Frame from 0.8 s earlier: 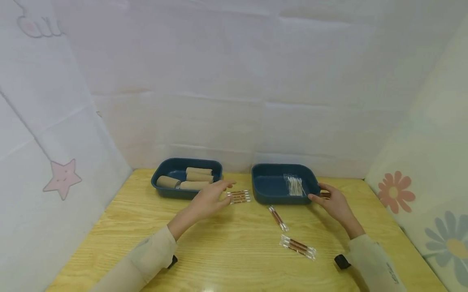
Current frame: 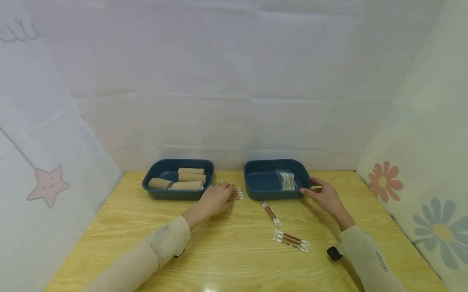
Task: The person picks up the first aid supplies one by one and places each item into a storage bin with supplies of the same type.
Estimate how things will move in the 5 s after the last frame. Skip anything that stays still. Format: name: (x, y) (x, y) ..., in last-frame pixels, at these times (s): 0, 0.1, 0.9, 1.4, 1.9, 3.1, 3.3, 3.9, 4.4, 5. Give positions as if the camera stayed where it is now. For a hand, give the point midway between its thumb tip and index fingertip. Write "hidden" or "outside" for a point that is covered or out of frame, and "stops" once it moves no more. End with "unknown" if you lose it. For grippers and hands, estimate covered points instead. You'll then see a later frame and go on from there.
strip of four brown iodine swabs: (233, 193) (233, 193) (232, 194) (228, 195) (230, 198) (226, 188) (229, 186) (238, 181) (245, 177) (255, 176)
left hand: (228, 193) (228, 194) (224, 198) (224, 200) (222, 200) (217, 189) (219, 187) (229, 182) (236, 178) (245, 176)

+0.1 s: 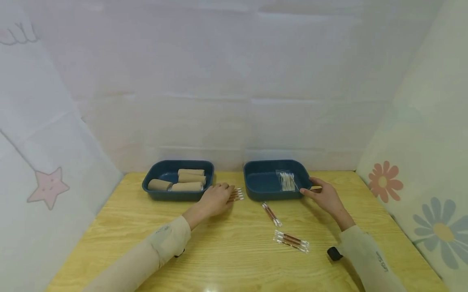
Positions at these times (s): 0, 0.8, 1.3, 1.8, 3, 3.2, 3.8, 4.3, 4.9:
strip of four brown iodine swabs: (233, 194) (232, 195) (228, 196) (230, 198) (226, 188) (229, 187) (238, 182) (245, 177) (255, 177)
left hand: (228, 195) (224, 198) (224, 200) (222, 201) (217, 189) (219, 187) (229, 183) (236, 179) (245, 177)

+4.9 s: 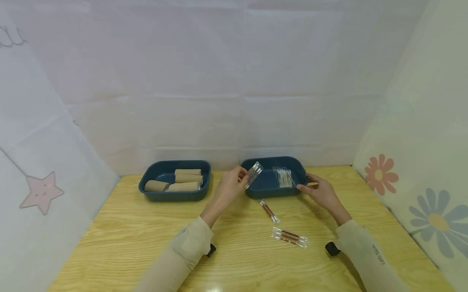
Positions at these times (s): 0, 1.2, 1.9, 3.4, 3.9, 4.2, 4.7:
left hand: (242, 175) (244, 169) (249, 175) (262, 208) (261, 215) (259, 215) (255, 215)

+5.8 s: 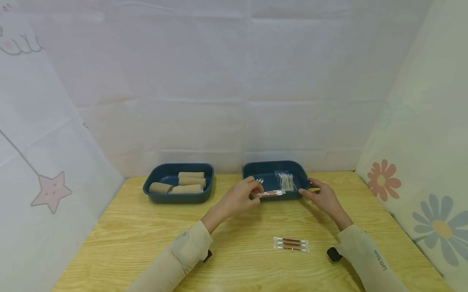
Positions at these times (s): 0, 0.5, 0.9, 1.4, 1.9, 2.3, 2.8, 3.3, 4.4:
strip of two brown iodine swabs: (271, 193) (270, 185) (269, 179) (262, 173) (255, 171) (253, 175) (264, 186) stops
left hand: (255, 196) (257, 187) (257, 182) (250, 177) (245, 176) (246, 176) (245, 176) (250, 182) (278, 217)

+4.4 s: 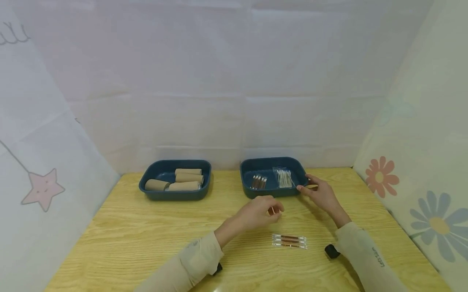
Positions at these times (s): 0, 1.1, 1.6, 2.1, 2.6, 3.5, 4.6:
strip of three brown iodine swabs: (290, 241) (290, 241) (290, 240) (289, 238) (289, 232) (280, 200) (259, 173)
left hand: (277, 214) (275, 241) (272, 241) (271, 239) (272, 233) (267, 206) (247, 182)

